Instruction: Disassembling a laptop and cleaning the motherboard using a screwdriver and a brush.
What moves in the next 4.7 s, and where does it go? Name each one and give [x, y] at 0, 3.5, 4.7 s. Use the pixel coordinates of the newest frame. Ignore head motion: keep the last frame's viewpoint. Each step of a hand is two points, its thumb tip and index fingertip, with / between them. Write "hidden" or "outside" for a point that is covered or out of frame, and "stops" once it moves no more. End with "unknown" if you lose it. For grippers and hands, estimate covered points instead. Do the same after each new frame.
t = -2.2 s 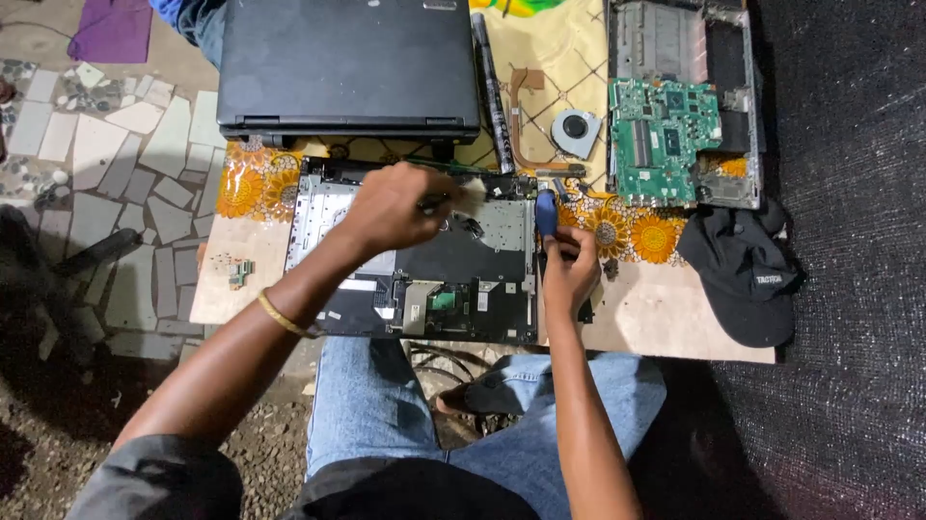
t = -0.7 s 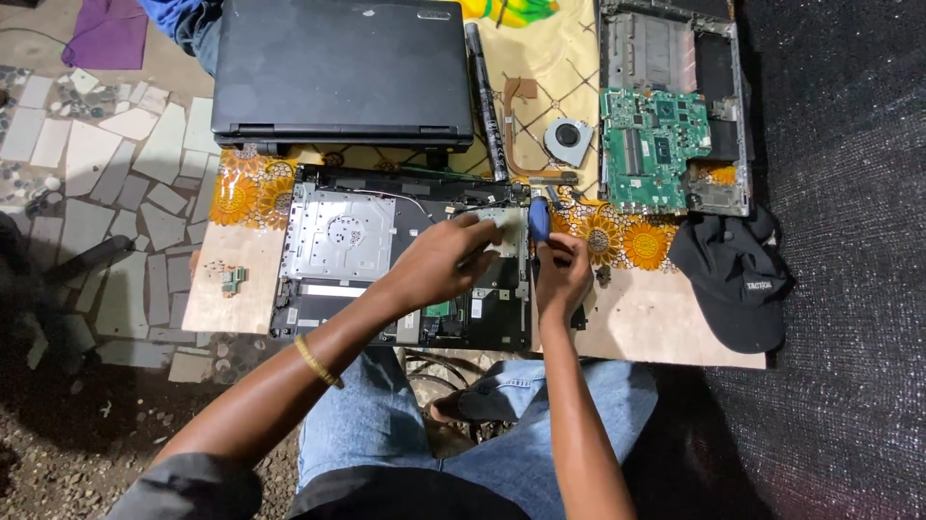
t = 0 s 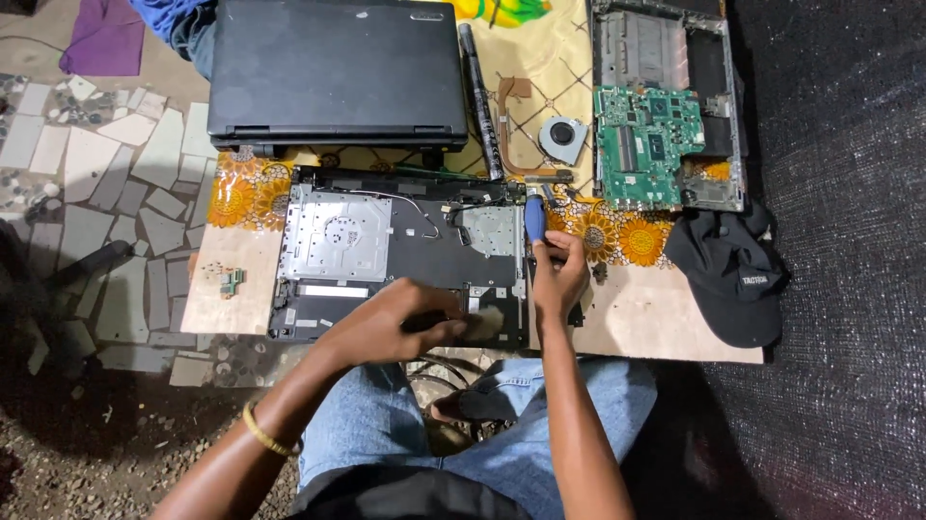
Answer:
paintbrush with dark handle: [446, 321] [489, 411] [368, 312]
left hand: [451, 330]/[461, 329] [556, 510]/outside [385, 316]/[392, 325]

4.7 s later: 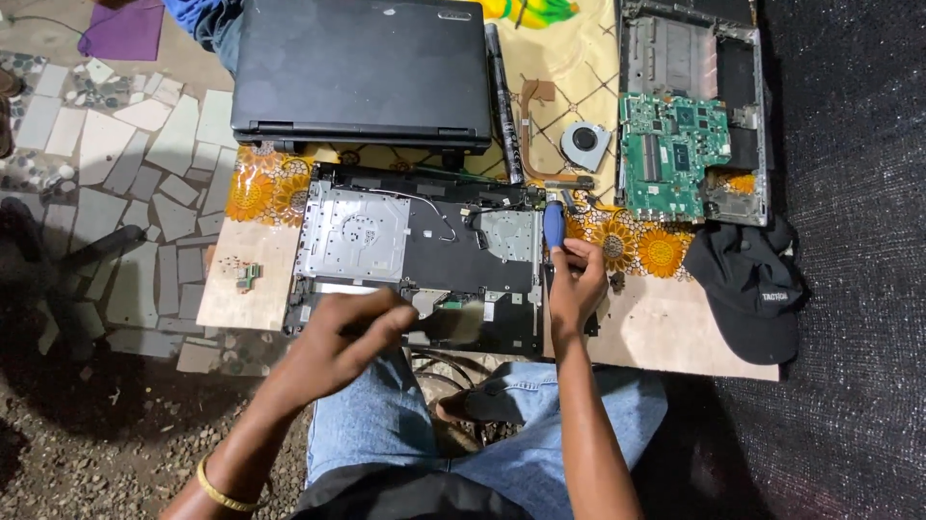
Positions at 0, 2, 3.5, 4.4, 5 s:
paintbrush with dark handle: [388, 312] hidden [369, 329] [355, 261] [350, 253]

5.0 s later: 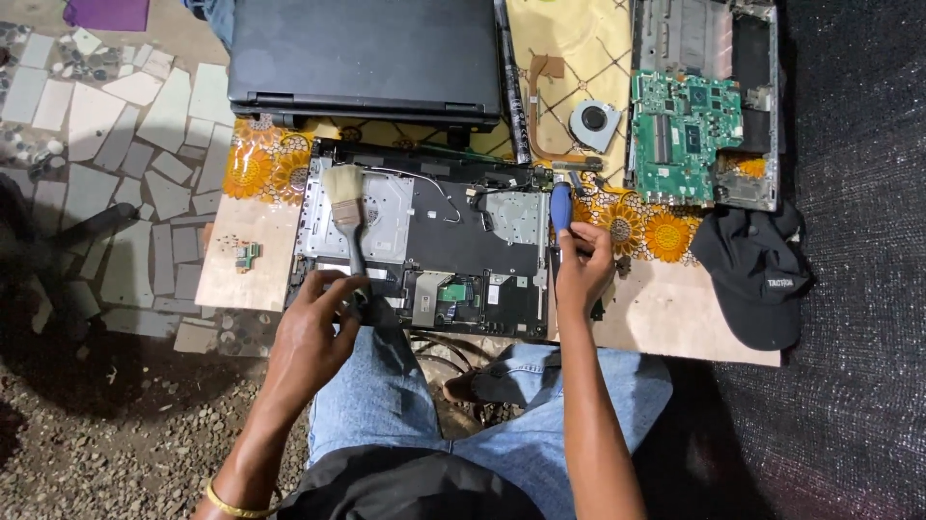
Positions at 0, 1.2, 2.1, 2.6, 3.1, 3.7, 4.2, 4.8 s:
paintbrush with dark handle: [350, 231] [346, 236] [346, 236] [346, 238] [338, 223] [509, 290] [497, 241] [500, 233]
left hand: [349, 314]/[368, 284] [374, 375]/[382, 372] [381, 294]/[358, 271] [381, 285]/[347, 272] [328, 259]/[327, 249] [503, 304]/[511, 282] [490, 262]/[496, 243] [489, 255]/[497, 238]

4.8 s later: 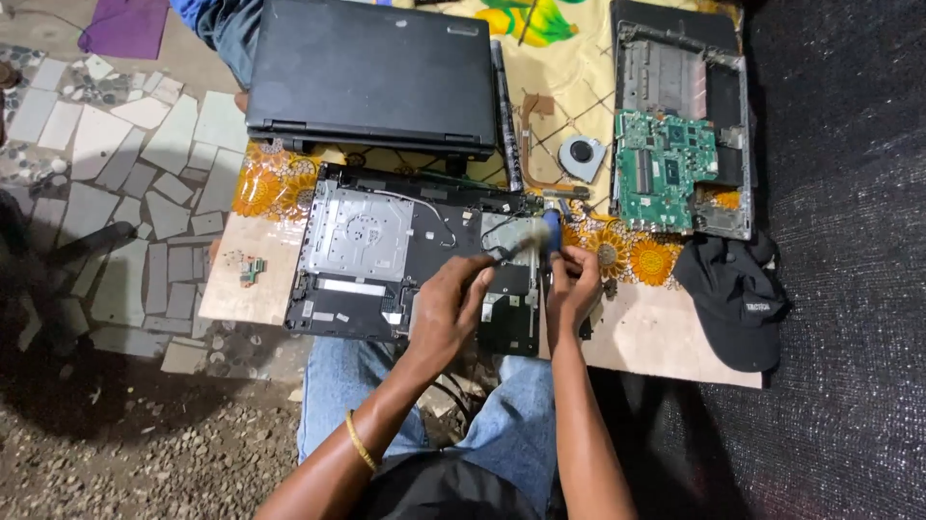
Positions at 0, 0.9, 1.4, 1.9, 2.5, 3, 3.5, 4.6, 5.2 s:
paintbrush with dark handle: [503, 253] [514, 256] [518, 273] [536, 288] [523, 318] [493, 329] [485, 313] [479, 341] [387, 341]
left hand: [488, 275]/[496, 260] [523, 255]/[521, 252] [513, 249]/[508, 264] [548, 238]/[530, 257] [533, 301]/[514, 314] [496, 319]/[477, 345] [489, 321]/[479, 335] [474, 369]/[478, 354] [377, 370]/[383, 367]

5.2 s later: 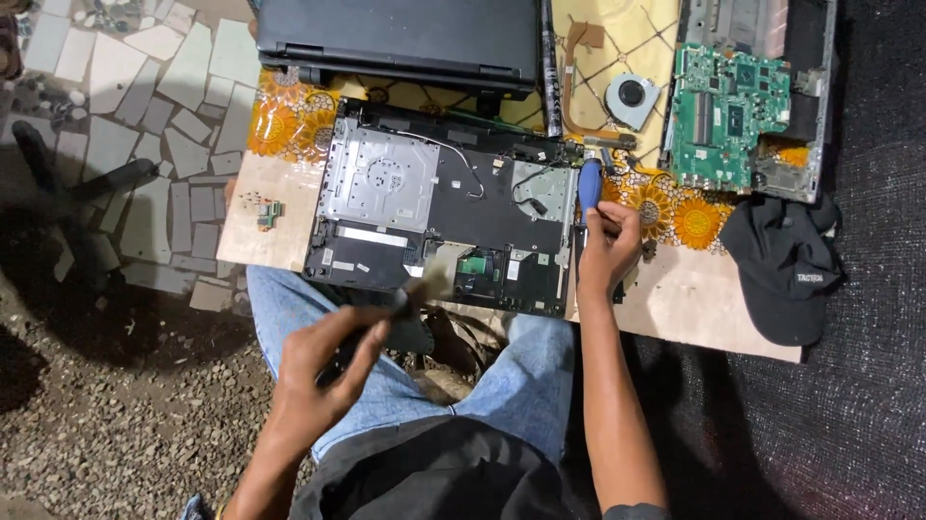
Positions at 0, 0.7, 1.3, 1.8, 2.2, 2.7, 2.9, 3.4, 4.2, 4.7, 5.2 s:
paintbrush with dark handle: [396, 303] [312, 288] [283, 219] [300, 172] stops
small green circuit board: [271, 214] [271, 214] [271, 214] [271, 214] [271, 214] [265, 227] [300, 241] [305, 235] [313, 233] [313, 234] [304, 236]
left hand: [385, 332]/[393, 328] [307, 295]/[303, 314] [256, 247]/[252, 237] [303, 222]/[295, 192] [272, 223]/[244, 209] [272, 227]/[252, 222] [313, 246]/[291, 233] [321, 241]/[299, 231] [324, 240]/[309, 231] [326, 242]/[312, 231] [312, 259]/[294, 237]

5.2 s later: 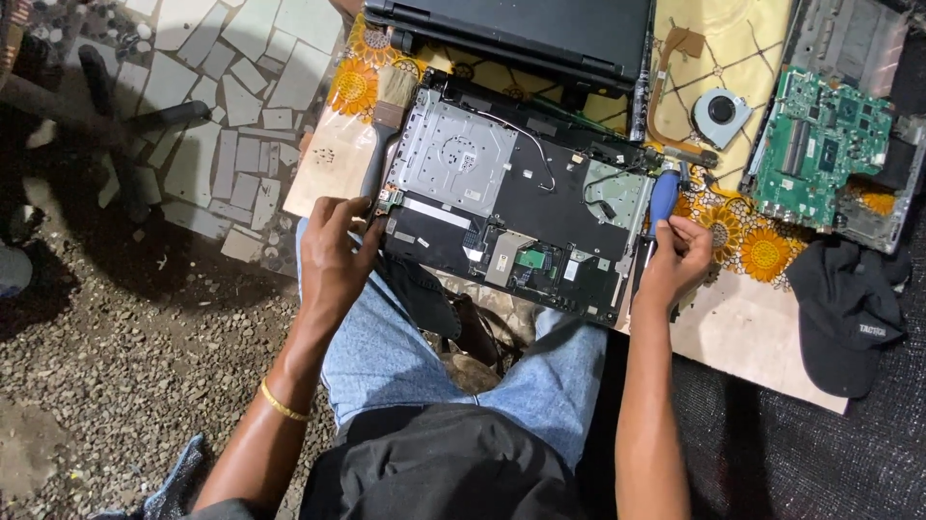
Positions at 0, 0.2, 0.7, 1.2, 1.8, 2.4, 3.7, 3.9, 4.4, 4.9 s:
blue-handled screwdriver: [658, 221] [659, 221] [661, 220] [661, 221] [659, 221] [686, 237] [436, 255] [446, 258] [358, 151] [134, 302]
left hand: [382, 224]/[370, 199] [377, 236]/[372, 204] [390, 230]/[389, 204] [366, 196]/[355, 166] [379, 185]/[379, 182] [386, 220]/[383, 218] [376, 236]/[377, 231] [389, 240]/[394, 227] [345, 82]/[364, 114] [34, 323]/[148, 305]
right hand: [663, 222]/[676, 217] [664, 221]/[677, 217] [661, 219]/[679, 217] [658, 218]/[677, 216] [652, 216]/[678, 215] [700, 220]/[706, 211] [410, 240]/[407, 245] [422, 241]/[416, 247] [414, 341]/[407, 338] [456, 253]/[446, 269]

